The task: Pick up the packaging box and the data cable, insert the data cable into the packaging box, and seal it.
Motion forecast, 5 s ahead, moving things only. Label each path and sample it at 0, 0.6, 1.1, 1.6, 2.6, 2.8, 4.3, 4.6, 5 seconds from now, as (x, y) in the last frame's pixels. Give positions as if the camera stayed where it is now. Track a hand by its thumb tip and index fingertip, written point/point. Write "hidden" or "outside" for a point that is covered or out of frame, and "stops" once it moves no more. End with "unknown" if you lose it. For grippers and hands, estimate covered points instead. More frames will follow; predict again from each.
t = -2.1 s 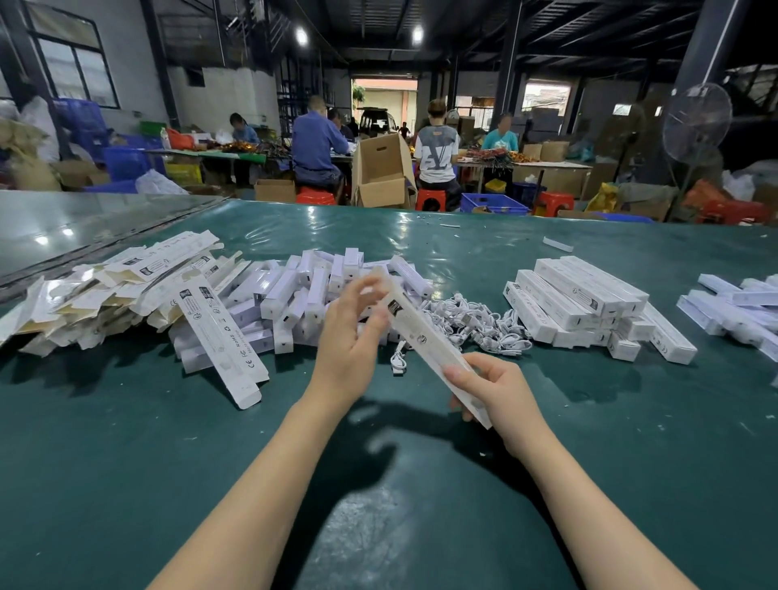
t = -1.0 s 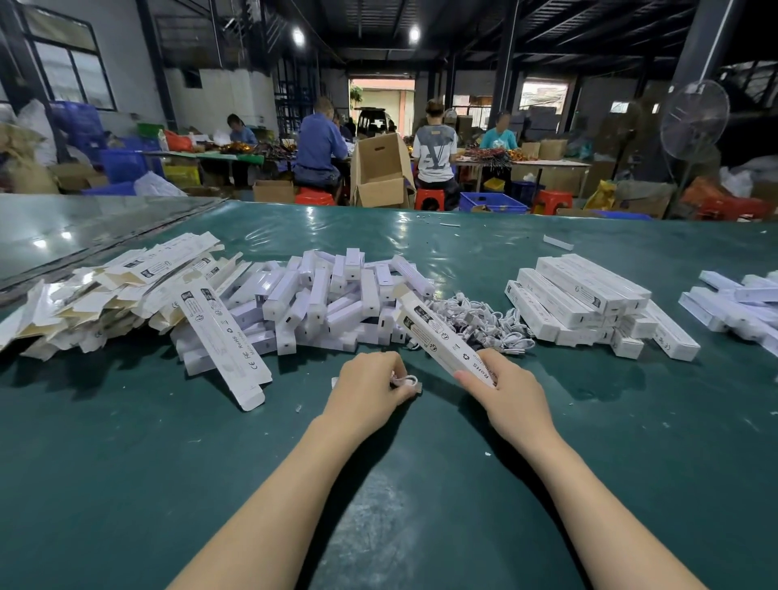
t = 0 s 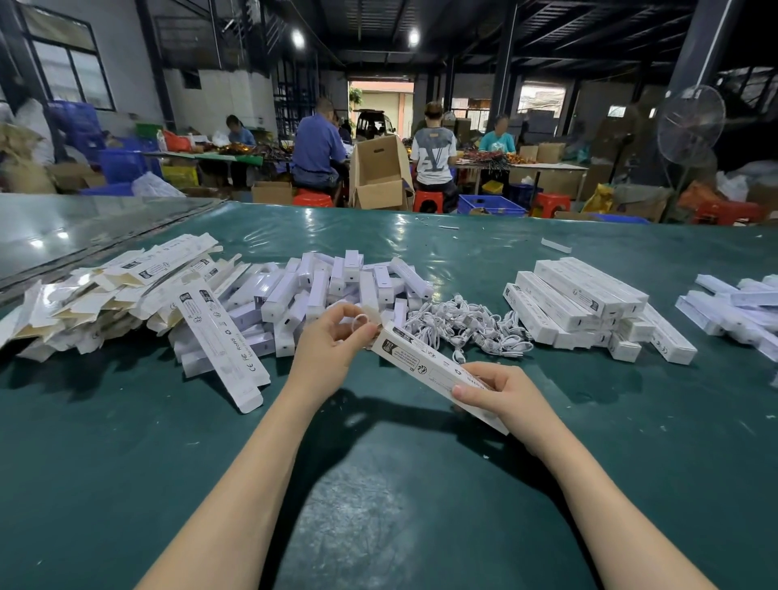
white printed packaging box: (438, 375) (436, 376) (437, 375) (441, 380) (466, 371) (463, 368) (453, 374) (454, 369) (455, 368)
left hand: (376, 322)/(372, 321) (367, 331)/(382, 332) (369, 317)/(391, 326) (370, 336)/(377, 336) (401, 332)/(409, 313) (398, 316)/(383, 299) (391, 312)/(411, 296) (383, 310)/(379, 320) (396, 330)/(401, 321)
right hand: (450, 391)/(439, 384) (440, 396)/(441, 388) (450, 387)/(445, 384) (444, 400)/(445, 386) (470, 378)/(462, 390) (469, 369)/(460, 398) (455, 365)/(466, 373) (456, 365)/(467, 370) (450, 368)/(467, 377)

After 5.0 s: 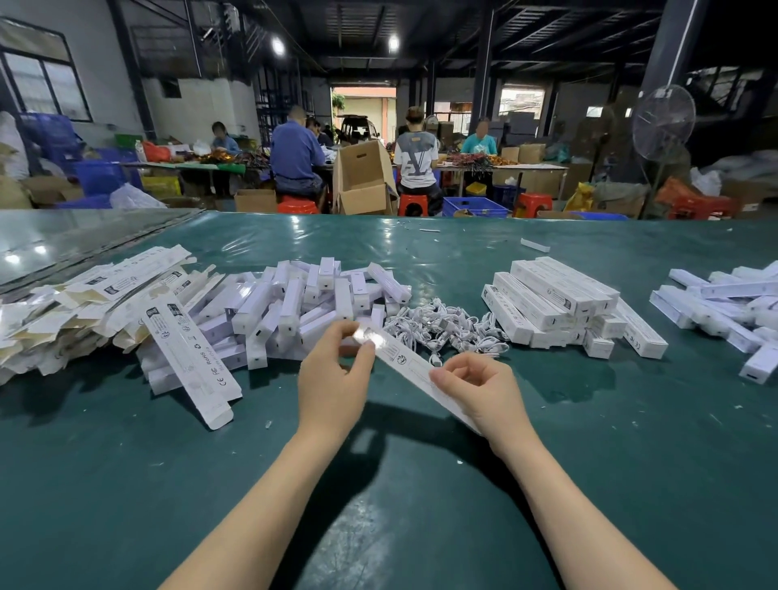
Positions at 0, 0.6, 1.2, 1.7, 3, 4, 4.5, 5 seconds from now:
white printed packaging box: (421, 375) (381, 359) (518, 285) (470, 301) stops
white printed packaging box: (191, 358) (191, 358) (191, 358) (191, 358) (510, 362) (492, 356) (482, 361) (478, 363)
left hand: (366, 337)/(371, 328) (338, 340)/(325, 314) (372, 351)/(345, 317) (281, 340)/(268, 325) (429, 392)/(417, 371) (420, 362)/(406, 359) (409, 353)/(404, 355) (391, 341)/(400, 342)
right hand: (423, 373)/(439, 381) (421, 393)/(413, 363) (514, 335)/(525, 298) (459, 382)/(445, 377) (510, 327)/(503, 346) (484, 330)/(481, 343) (480, 328)/(474, 351) (473, 330)/(465, 348)

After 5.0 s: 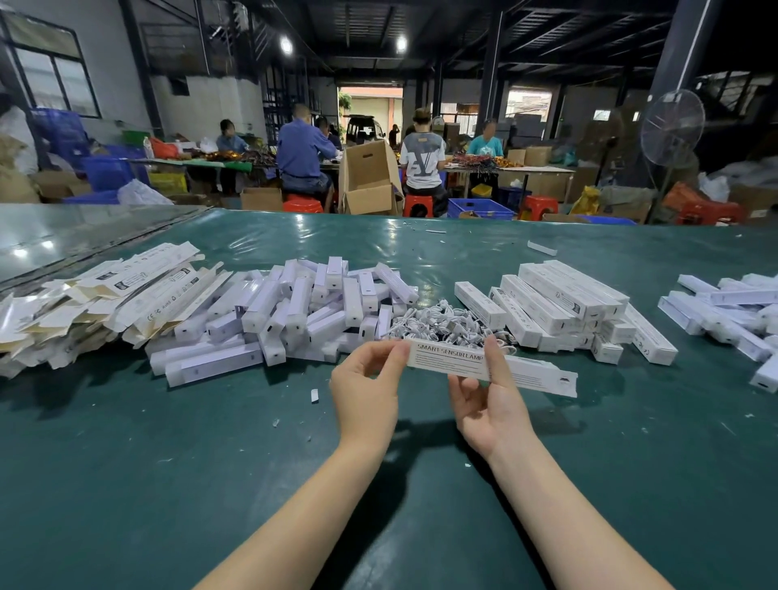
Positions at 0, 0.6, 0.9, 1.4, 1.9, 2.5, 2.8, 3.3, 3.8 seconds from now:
white printed packaging box: (490, 366) (556, 338) (441, 380) (451, 376) (452, 379) (454, 374) (451, 384) (527, 366) (508, 371)
white bar lamp: hidden hidden (277, 316) (272, 300) (334, 343) (364, 335) hidden hidden hidden
coiled white data cable: hidden hidden hidden hidden hidden hidden hidden (446, 355) (438, 389)
left hand: (401, 343)/(410, 344) (396, 370)/(395, 352) (300, 361)/(286, 320) (238, 311)/(243, 310) (311, 325)/(326, 328) (360, 318)/(345, 314) (395, 341)/(408, 359) (425, 374)/(436, 337) (441, 386)/(437, 369)
right hand: (483, 333)/(475, 351) (514, 323)/(524, 347) (421, 387)/(446, 368) (429, 377)/(440, 361) (423, 387)/(423, 366) (426, 376)/(431, 353) (424, 385)/(434, 369) (522, 369)/(524, 363) (499, 374)/(498, 361)

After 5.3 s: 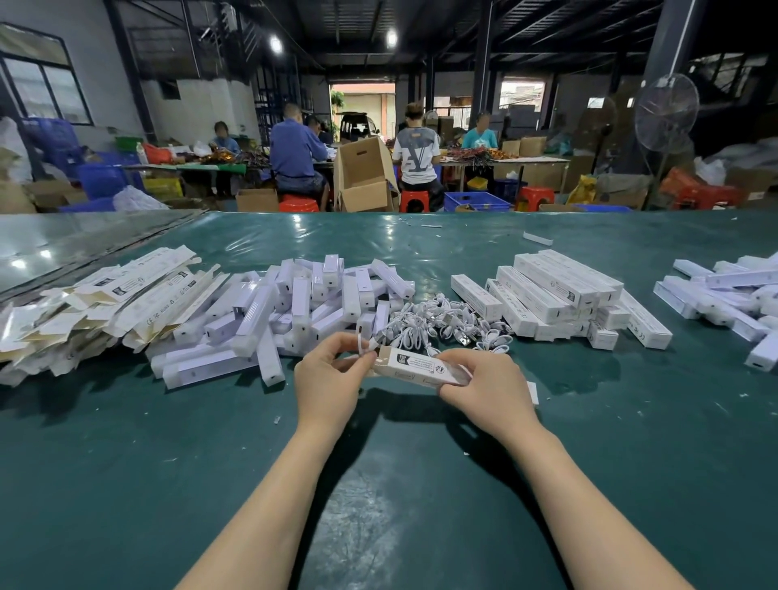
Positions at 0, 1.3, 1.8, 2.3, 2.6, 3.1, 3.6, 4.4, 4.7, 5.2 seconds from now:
coiled white data cable: (363, 349) (377, 360) (367, 381) (363, 388) (368, 382) (363, 357) (367, 374) hidden hidden hidden
left hand: (372, 352)/(370, 351) (375, 365)/(380, 360) (382, 353)/(364, 361) (372, 359)/(378, 365) (372, 364)/(375, 372) (363, 348)/(364, 353) (367, 372)/(358, 370) (361, 365)/(367, 365) (376, 371)/(374, 366) (367, 364)/(373, 355)
right hand: (443, 387)/(427, 360) (438, 390)/(428, 371) (439, 387)/(431, 363) (437, 388)/(429, 364) (439, 387)/(431, 369) (433, 391)/(425, 367) (422, 394)/(416, 374) (430, 387)/(421, 356) (425, 388)/(420, 363) (430, 382)/(426, 360)

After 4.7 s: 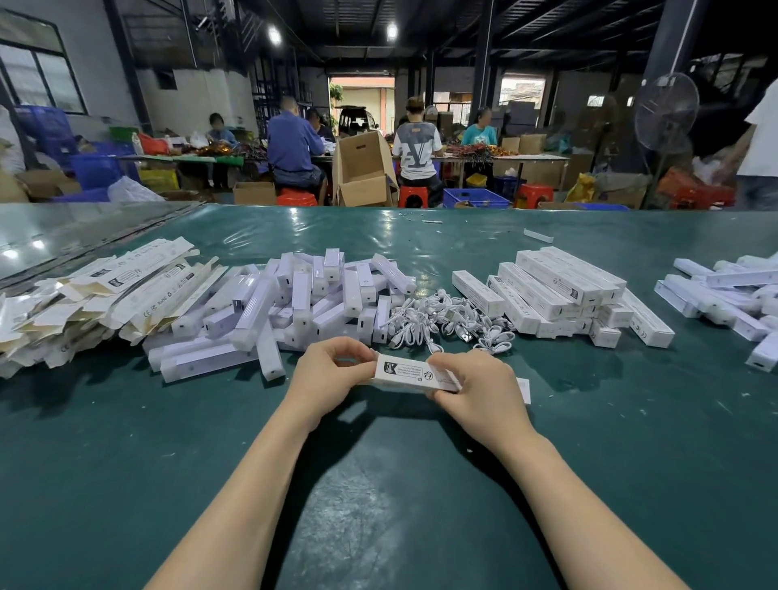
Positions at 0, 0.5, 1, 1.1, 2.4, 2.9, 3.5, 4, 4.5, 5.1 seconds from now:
white printed packaging box: (445, 377) (445, 373) (444, 374) (446, 373) (447, 372) (459, 359) (453, 366) (436, 348) (544, 274) (535, 273)
left hand: (378, 366)/(376, 362) (370, 360)/(375, 350) (375, 358)/(373, 352) (375, 357)/(379, 352) (382, 347)/(378, 345) (404, 336)/(402, 315) (395, 343)/(394, 323) (361, 338)/(365, 331) (385, 344)/(387, 338) (352, 342)/(363, 333)
right hand: (428, 384)/(423, 359) (433, 379)/(429, 356) (431, 374)/(430, 357) (431, 374)/(430, 355) (434, 378)/(428, 354) (439, 366)/(448, 350) (434, 371)/(438, 357) (465, 356)/(471, 348) (554, 313)/(557, 299) (444, 374)/(429, 367)

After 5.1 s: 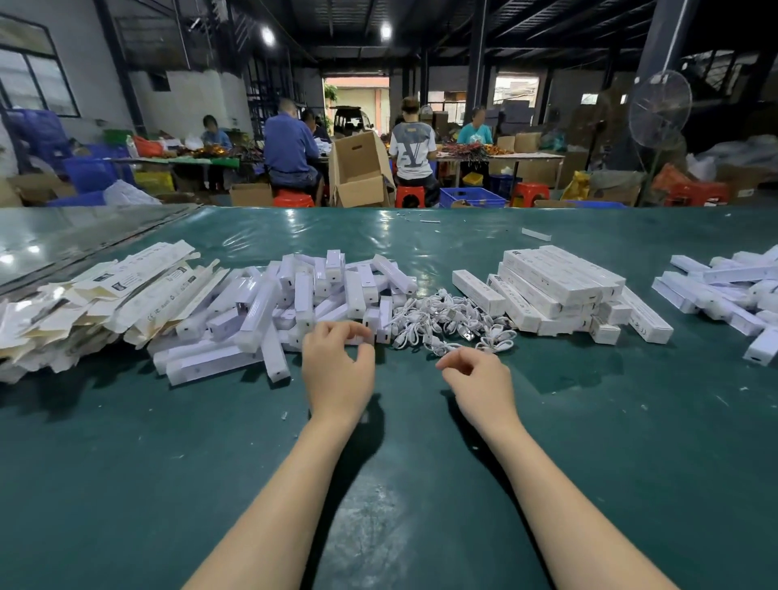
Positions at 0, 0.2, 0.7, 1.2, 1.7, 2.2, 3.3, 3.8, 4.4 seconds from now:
white printed packaging box: (194, 300) (194, 300) (186, 290) (410, 291) (485, 347) (473, 348) (476, 341) (485, 345) (494, 340)
left hand: (357, 342)/(368, 333) (269, 315)/(268, 289) (198, 315)/(195, 323) (376, 319)/(379, 294) (456, 402)/(451, 385) (412, 372)/(414, 343) (366, 337)/(372, 338) (372, 340)/(374, 339) (390, 334)/(403, 316)
right hand: (447, 373)/(434, 366) (439, 374)/(427, 369) (438, 373)/(426, 370) (413, 343)/(414, 328) (460, 320)/(470, 329) (457, 319)/(456, 333) (436, 360)/(436, 330) (438, 366)/(438, 326) (441, 353)/(445, 320)

